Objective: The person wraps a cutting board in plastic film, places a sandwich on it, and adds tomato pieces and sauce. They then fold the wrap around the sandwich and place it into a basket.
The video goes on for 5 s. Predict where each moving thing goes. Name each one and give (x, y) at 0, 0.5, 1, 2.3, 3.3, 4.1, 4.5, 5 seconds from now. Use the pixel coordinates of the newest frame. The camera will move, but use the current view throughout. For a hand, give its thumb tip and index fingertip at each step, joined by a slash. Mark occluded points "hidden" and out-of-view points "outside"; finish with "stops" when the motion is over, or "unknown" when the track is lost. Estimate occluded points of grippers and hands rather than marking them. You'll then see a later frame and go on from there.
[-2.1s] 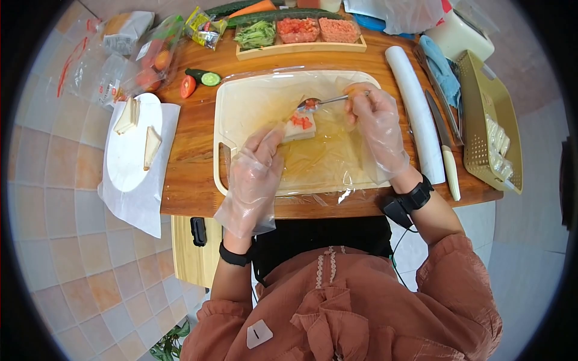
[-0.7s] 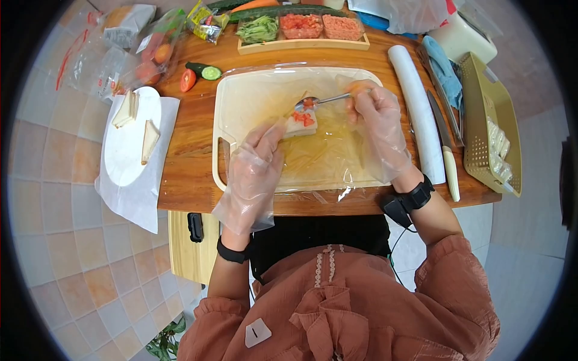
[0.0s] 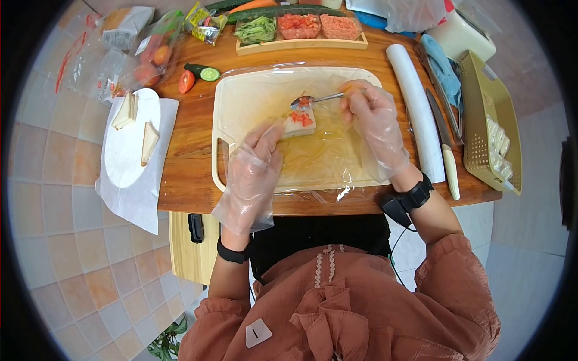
metal spoon: (323, 97) (328, 96) (326, 98) (330, 92) (339, 57) (301, 17) (317, 20) (304, 13)
right hand: (348, 94)/(338, 94) (353, 93)/(340, 92) (351, 94)/(339, 94) (356, 90)/(344, 91) (367, 54)/(353, 58) (307, 10)/(308, 14) (323, 9)/(321, 13) (306, 5)/(308, 8)

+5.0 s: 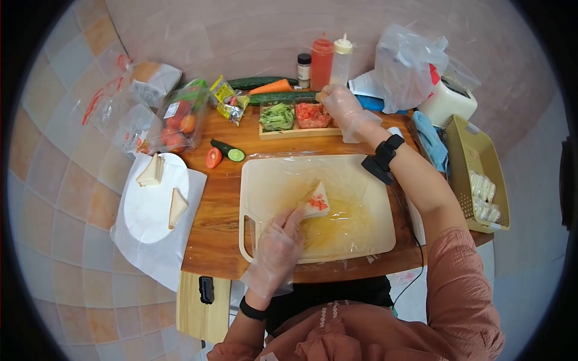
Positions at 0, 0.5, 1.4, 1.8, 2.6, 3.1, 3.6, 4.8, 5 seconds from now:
metal spoon: (317, 103) (326, 108) (334, 109) (332, 109) (331, 107) (320, 107) (327, 108) (341, 174) (340, 175)
right hand: (319, 95)/(320, 97) (332, 93)/(330, 97) (348, 95)/(345, 99) (346, 95)/(345, 102) (347, 95)/(340, 98) (321, 99)/(321, 99) (335, 98)/(335, 102) (354, 165)/(350, 172) (352, 166)/(349, 171)

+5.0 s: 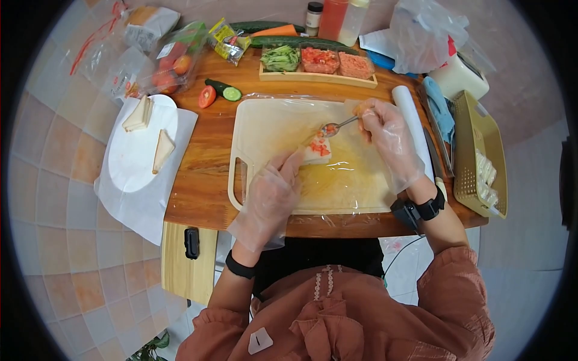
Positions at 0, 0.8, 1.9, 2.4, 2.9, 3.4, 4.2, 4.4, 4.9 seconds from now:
metal spoon: (347, 121) (349, 120) (364, 49) (325, 45) (329, 51) (336, 44) (305, 51) (304, 50) (293, 54)
right hand: (361, 113)/(356, 118) (364, 116)/(359, 114) (382, 59)/(372, 50) (344, 76)/(333, 49) (346, 71)/(336, 49) (355, 39)/(344, 39) (323, 37)/(315, 40) (320, 40)/(314, 44) (309, 45)/(301, 45)

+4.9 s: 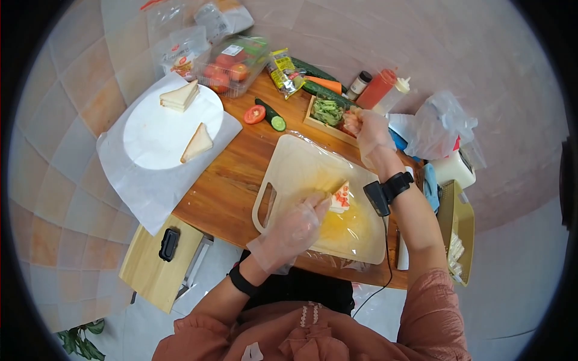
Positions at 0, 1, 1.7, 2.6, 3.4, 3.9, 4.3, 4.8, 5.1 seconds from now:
metal spoon: (342, 113) (349, 118) (349, 115) (355, 116) (348, 122) (346, 120) (342, 119) (348, 122) (352, 121)
right hand: (358, 111)/(351, 109) (367, 118)/(361, 115) (366, 119)/(358, 115) (364, 111)/(360, 118) (361, 122)/(358, 121) (360, 126)/(356, 122) (356, 124)/(351, 118) (360, 126)/(358, 125) (365, 125)/(360, 121)

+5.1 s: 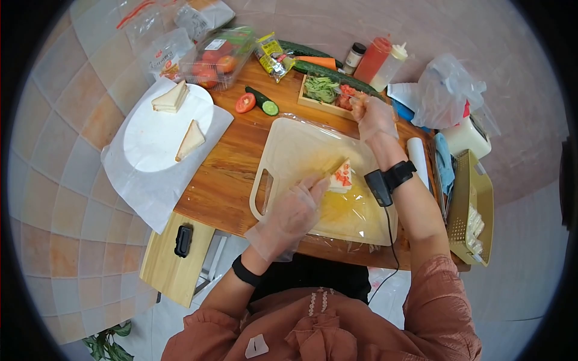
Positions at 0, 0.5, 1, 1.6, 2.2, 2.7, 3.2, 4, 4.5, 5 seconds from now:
metal spoon: (349, 96) (372, 109) (374, 172) (369, 180) (373, 175) (361, 145) (356, 149) (365, 164) (368, 165) (367, 171)
spoonful of shredded cucumber: (333, 90) (352, 99) (349, 165) (345, 172) (340, 169) (340, 169) (340, 169) (349, 173) stops
right hand: (363, 97)/(358, 94) (390, 108)/(380, 108) (395, 172)/(386, 171) (389, 179)/(379, 178) (392, 181)/(383, 176) (379, 146)/(369, 138) (372, 140)/(362, 141) (388, 166)/(380, 159) (387, 177)/(383, 166) (387, 179)/(381, 169)

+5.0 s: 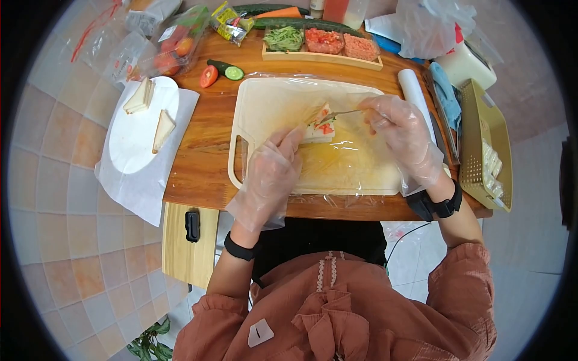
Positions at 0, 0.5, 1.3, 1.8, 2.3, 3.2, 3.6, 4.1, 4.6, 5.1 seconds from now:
metal spoon: (344, 112) (343, 107) (336, 117) (362, 114) (355, 115) (342, 113) (348, 117) (349, 119) (352, 95) (361, 87)
right hand: (372, 117)/(361, 107) (368, 118)/(360, 105) (360, 122)/(350, 111) (387, 123)/(381, 112) (380, 123)/(373, 112) (371, 127)/(362, 111) (377, 127)/(368, 114) (379, 127)/(370, 116) (378, 102)/(367, 99) (382, 100)/(372, 88)

